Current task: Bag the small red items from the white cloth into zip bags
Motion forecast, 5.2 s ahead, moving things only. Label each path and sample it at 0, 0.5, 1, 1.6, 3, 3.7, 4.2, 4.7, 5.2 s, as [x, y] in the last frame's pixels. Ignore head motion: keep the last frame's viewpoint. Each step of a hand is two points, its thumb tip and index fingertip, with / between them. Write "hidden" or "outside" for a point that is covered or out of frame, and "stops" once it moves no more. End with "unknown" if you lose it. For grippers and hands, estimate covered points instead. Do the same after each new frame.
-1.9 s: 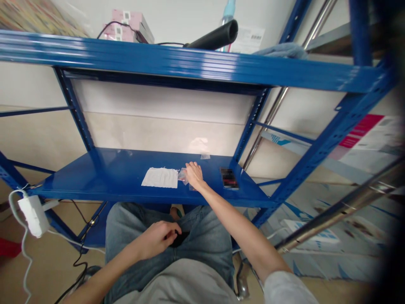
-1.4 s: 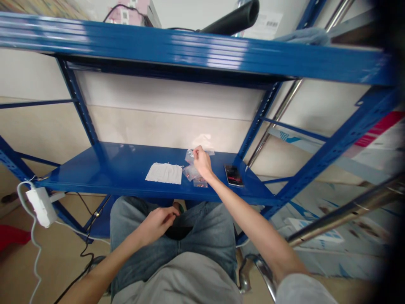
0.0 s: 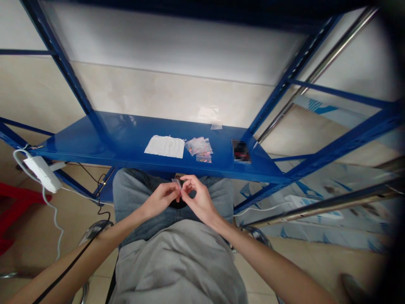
small clear zip bag: [178, 187] [180, 192] [177, 187] [182, 177] [163, 131] [164, 132] stops
left hand: [182, 190]/[180, 199] [176, 198]/[173, 203] [177, 198]/[175, 204] [171, 177]/[172, 176] [155, 133]/[156, 135] [160, 132]/[161, 134] stops
right hand: [182, 190]/[180, 180] [185, 197]/[177, 184] [187, 192]/[180, 181] [187, 182]/[186, 171] [194, 177]/[192, 172] [189, 184]/[185, 180] [188, 187]/[184, 184] [172, 171]/[161, 164] [168, 137]/[167, 134]

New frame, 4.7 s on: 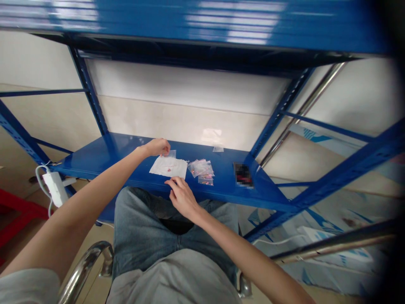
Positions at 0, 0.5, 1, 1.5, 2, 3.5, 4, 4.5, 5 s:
small clear zip bag: [170, 155] [171, 157] [171, 153] [170, 153] [171, 154] [141, 155] stops
small clear zip bag: hidden hidden hidden hidden hidden [197, 167] [196, 157] [184, 206] [178, 205]
left hand: [165, 153]/[167, 155] [167, 155]/[166, 156] [168, 151]/[168, 152] [168, 151]/[166, 151] [167, 157]/[166, 158] [139, 154]/[139, 155] [182, 207]/[181, 197] [182, 204]/[181, 208] [180, 205]/[178, 209]
right hand: [174, 192]/[164, 185] [172, 159]/[172, 156] [175, 155]/[174, 156] [173, 154]/[171, 155] [174, 154]/[171, 152] [202, 166]/[201, 160] [202, 160]/[201, 160] [189, 205]/[188, 202] [189, 204]/[187, 202]

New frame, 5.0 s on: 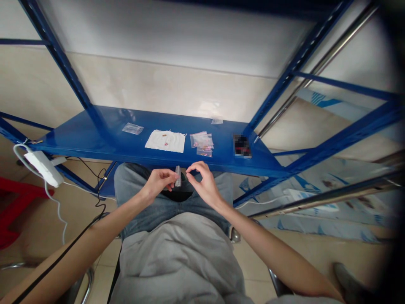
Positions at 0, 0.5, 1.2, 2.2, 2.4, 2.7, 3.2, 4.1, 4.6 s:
left hand: [180, 176]/[179, 180] [183, 177]/[184, 181] [182, 176]/[182, 183] [184, 179]/[182, 183] [183, 179]/[182, 183] [183, 179]/[183, 183] [182, 181]/[182, 186] [179, 187]/[178, 191] [178, 182]/[175, 188]
right hand: [190, 174]/[187, 173] [183, 177]/[181, 176] [181, 180]/[180, 180] [184, 178]/[182, 185] [184, 178]/[182, 184] [183, 178]/[181, 183] [183, 181]/[180, 185] [184, 186]/[185, 188] [187, 182]/[188, 182]

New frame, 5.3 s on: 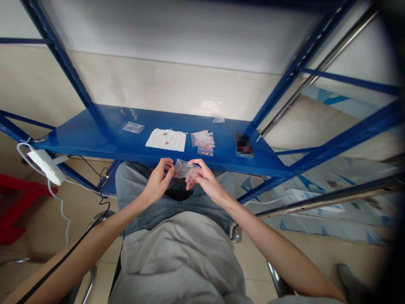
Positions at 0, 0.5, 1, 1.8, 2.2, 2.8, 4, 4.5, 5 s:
small clear zip bag: [184, 169] [186, 169] [185, 166] [158, 122] [164, 126] [166, 125] [166, 126] [134, 119] [138, 126]
left hand: [175, 168]/[175, 165] [178, 171]/[179, 173] [176, 169]/[177, 170] [151, 122]/[153, 122] [158, 123]/[162, 124] [160, 125]/[163, 125] [161, 123]/[163, 124] [126, 115]/[126, 115] [137, 130]/[137, 121]
right hand: [191, 174]/[190, 165] [190, 177]/[190, 157] [193, 175]/[198, 150] [197, 169]/[198, 153] [198, 169]/[197, 156] [199, 168]/[197, 159] [187, 157]/[185, 146] [177, 128]/[176, 115] [209, 138]/[205, 129]

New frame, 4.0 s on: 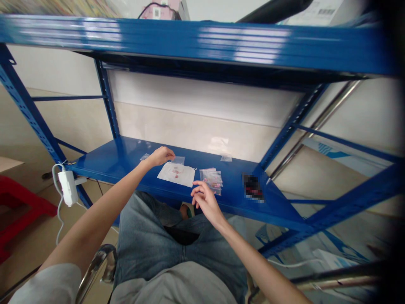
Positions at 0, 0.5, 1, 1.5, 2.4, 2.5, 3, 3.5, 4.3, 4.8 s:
small clear zip bag: [178, 161] [151, 153] [153, 158] [151, 165] [142, 168] stops
small clear zip bag: hidden hidden [210, 176] [214, 183] [180, 222] [179, 228] [183, 221] stops
left hand: [173, 159]/[176, 159] [146, 149]/[146, 148] [151, 161]/[152, 154] [157, 169]/[152, 163] [190, 217]/[189, 222] [189, 219]/[188, 223] [186, 215]/[185, 209] [192, 224]/[190, 227] [191, 226]/[189, 228] [188, 223]/[187, 228]
right hand: [195, 194]/[193, 183] [187, 164]/[187, 153] [216, 177]/[212, 168] [218, 181]/[216, 180] [189, 216]/[187, 212] [189, 215]/[188, 218] [190, 215]/[190, 221] [188, 218]/[187, 222] [188, 216]/[189, 221] [186, 219]/[188, 220]

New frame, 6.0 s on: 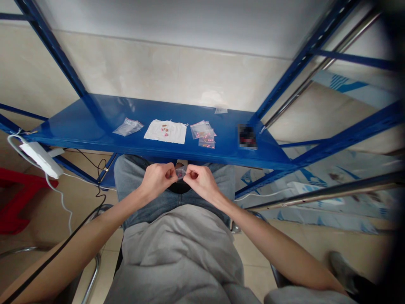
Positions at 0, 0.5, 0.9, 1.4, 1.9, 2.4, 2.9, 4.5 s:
small clear zip bag: [180, 173] [181, 168] [185, 168] [184, 162] [167, 114] [172, 115] [170, 116] [129, 115]
left hand: [173, 174]/[171, 178] [177, 179]/[175, 184] [179, 174]/[181, 177] [180, 167]/[181, 169] [160, 118]/[160, 120] [166, 114]/[168, 116] [166, 115]/[170, 115] [123, 114]/[118, 106]
right hand: [186, 176]/[190, 180] [188, 175]/[184, 164] [192, 171]/[185, 162] [192, 159]/[192, 155] [196, 159]/[194, 153] [191, 168]/[188, 162] [192, 167]/[189, 162] [207, 140]/[205, 135]

